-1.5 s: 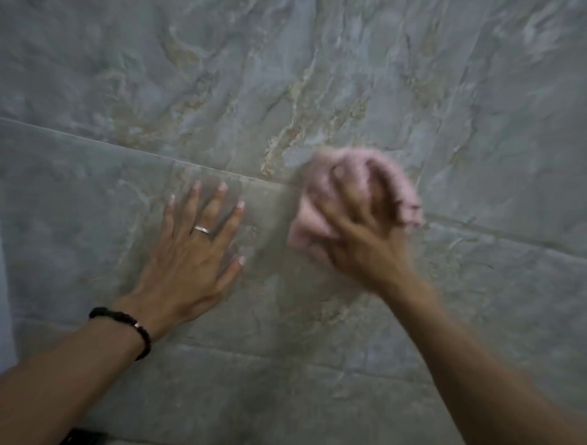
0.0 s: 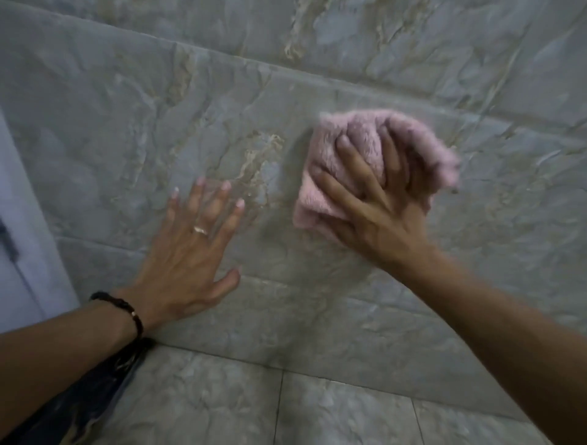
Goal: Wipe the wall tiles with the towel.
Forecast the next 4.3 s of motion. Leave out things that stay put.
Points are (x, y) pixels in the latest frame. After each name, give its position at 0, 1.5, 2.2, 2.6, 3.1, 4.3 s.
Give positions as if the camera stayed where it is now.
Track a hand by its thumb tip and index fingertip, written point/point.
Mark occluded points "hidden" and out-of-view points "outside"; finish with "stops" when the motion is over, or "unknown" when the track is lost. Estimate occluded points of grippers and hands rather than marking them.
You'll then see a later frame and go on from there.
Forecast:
pink towel: (371, 170) (274, 220) (239, 224) (213, 223) (185, 180) (116, 183)
left hand: (241, 263)/(239, 197) (186, 244)/(160, 183) (155, 238)/(126, 177) (145, 244)/(126, 180) (117, 246)/(94, 188) outside
right hand: (324, 200)/(325, 158) (249, 248)/(233, 218) (220, 256)/(193, 217) (200, 250)/(166, 221) (170, 217)/(136, 170) (118, 211)/(60, 182)

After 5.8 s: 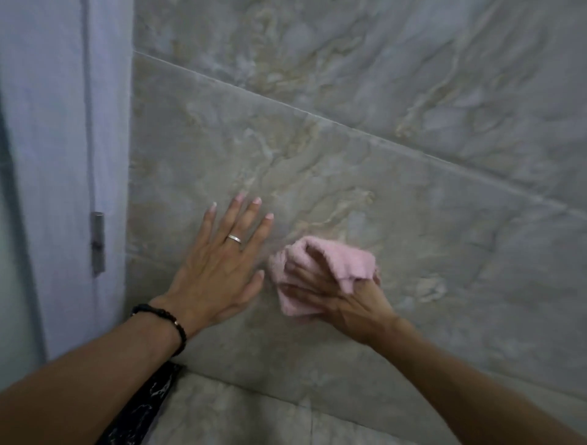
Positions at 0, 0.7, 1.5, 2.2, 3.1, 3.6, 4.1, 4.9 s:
pink towel: (323, 273) (532, 225) outside (565, 259) outside outside (571, 294) (533, 336)
left hand: (259, 270)/(263, 215) (435, 252)/(447, 202) (478, 279)/(480, 228) (461, 281)/(473, 231) (506, 287)/(519, 235) (534, 294)/(538, 242) (530, 304)/(537, 253) (491, 321)/(504, 275)
right hand: (311, 294)/(290, 272) (452, 235)/(490, 199) (539, 237)/(573, 206) (506, 272)/(524, 240) (567, 237)/outside (550, 274)/(580, 242) (533, 318)/(541, 287) (493, 345)/(507, 321)

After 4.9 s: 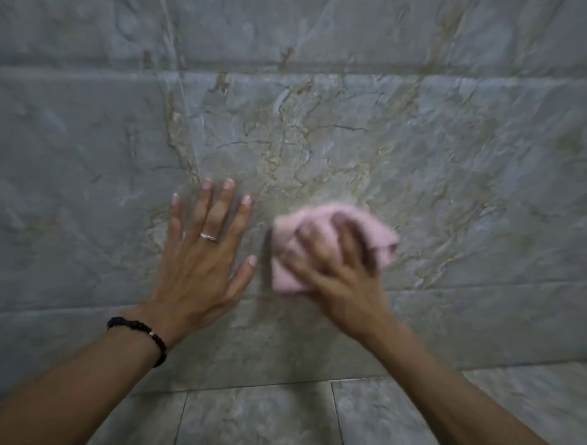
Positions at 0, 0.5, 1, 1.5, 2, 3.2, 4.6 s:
pink towel: (330, 245) (396, 224) (400, 204) (427, 175) (439, 123) (538, 142) (428, 260)
left hand: (251, 249)/(242, 190) (285, 258)/(280, 200) (331, 234)/(336, 175) (343, 195)/(324, 132) (374, 166)/(354, 100) (395, 212)/(380, 153) (370, 261)/(374, 212)
right hand: (301, 269)/(287, 240) (359, 249)/(357, 214) (357, 243)/(350, 205) (358, 206)/(371, 161) (389, 164)/(398, 112) (478, 173)/(497, 125) (407, 281)/(388, 263)

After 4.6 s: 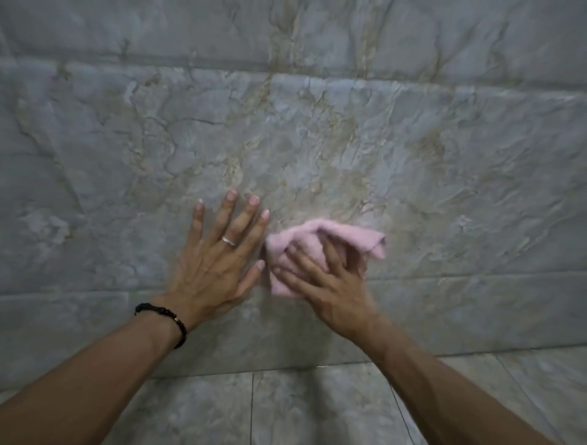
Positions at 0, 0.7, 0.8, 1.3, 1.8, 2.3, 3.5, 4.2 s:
pink towel: (321, 254) (416, 214) (399, 223) (517, 137) (526, 131) (500, 178) (444, 259) (486, 180)
left hand: (259, 254)/(260, 206) (349, 227)/(358, 175) (357, 219)/(363, 167) (371, 193)/(366, 135) (382, 193)/(378, 135) (415, 212)/(424, 156) (357, 267)/(371, 222) (407, 235)/(416, 181)
right hand: (304, 274)/(280, 256) (371, 234)/(376, 203) (363, 242)/(361, 214) (470, 139)/(507, 93) (476, 125)/(519, 83) (461, 192)/(482, 152) (422, 259)/(457, 232) (453, 199)/(468, 153)

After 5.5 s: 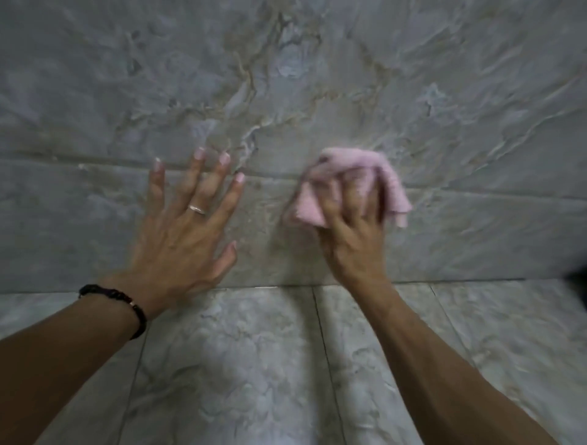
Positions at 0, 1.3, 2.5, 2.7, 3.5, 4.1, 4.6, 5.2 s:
pink towel: (351, 188) (375, 210) (377, 243) (361, 263) (323, 271) (335, 190) (303, 202) (288, 267)
left hand: (232, 236)/(236, 169) (203, 242)/(200, 173) (273, 256)/(286, 198) (264, 259)/(279, 201) (228, 263)/(236, 202) (223, 261)/(227, 198) (207, 265)/(203, 198) (189, 270)/(186, 204)
right hand: (320, 215)/(321, 180) (342, 220)/(358, 186) (373, 257)/(343, 248) (377, 269)/(336, 263) (324, 282)/(296, 271) (312, 204)/(306, 192) (281, 215)/(270, 205) (281, 295)/(257, 281)

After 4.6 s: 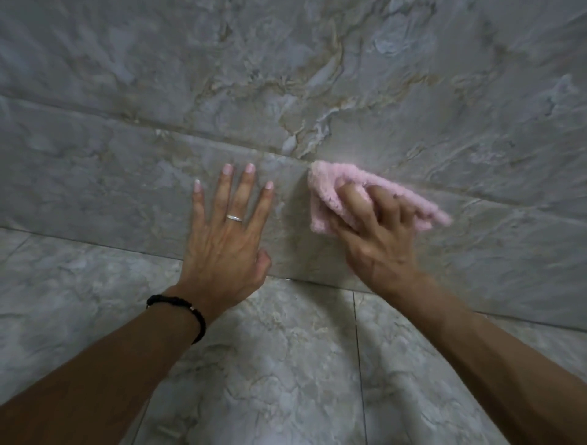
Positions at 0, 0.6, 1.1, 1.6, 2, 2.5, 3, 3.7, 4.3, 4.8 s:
pink towel: (367, 199) (333, 266) (323, 273) (301, 244) (284, 237) (270, 262) (236, 221) (202, 198) (183, 227) (145, 198)
left hand: (255, 248)/(264, 179) (237, 250)/(246, 183) (221, 248)/(229, 182) (204, 238)/(207, 169) (194, 237)/(194, 167) (174, 225)/(160, 161) (153, 231)/(135, 161) (119, 231)/(114, 161) (94, 223)/(77, 152) (73, 225)/(44, 153)
right hand: (340, 209)/(331, 197) (320, 293)/(298, 274) (308, 295)/(298, 282) (286, 262)/(273, 251) (267, 260)/(250, 249) (248, 286)/(245, 270) (215, 234)/(203, 223) (188, 225)/(163, 205) (164, 242)/(153, 229) (118, 204)/(119, 198)

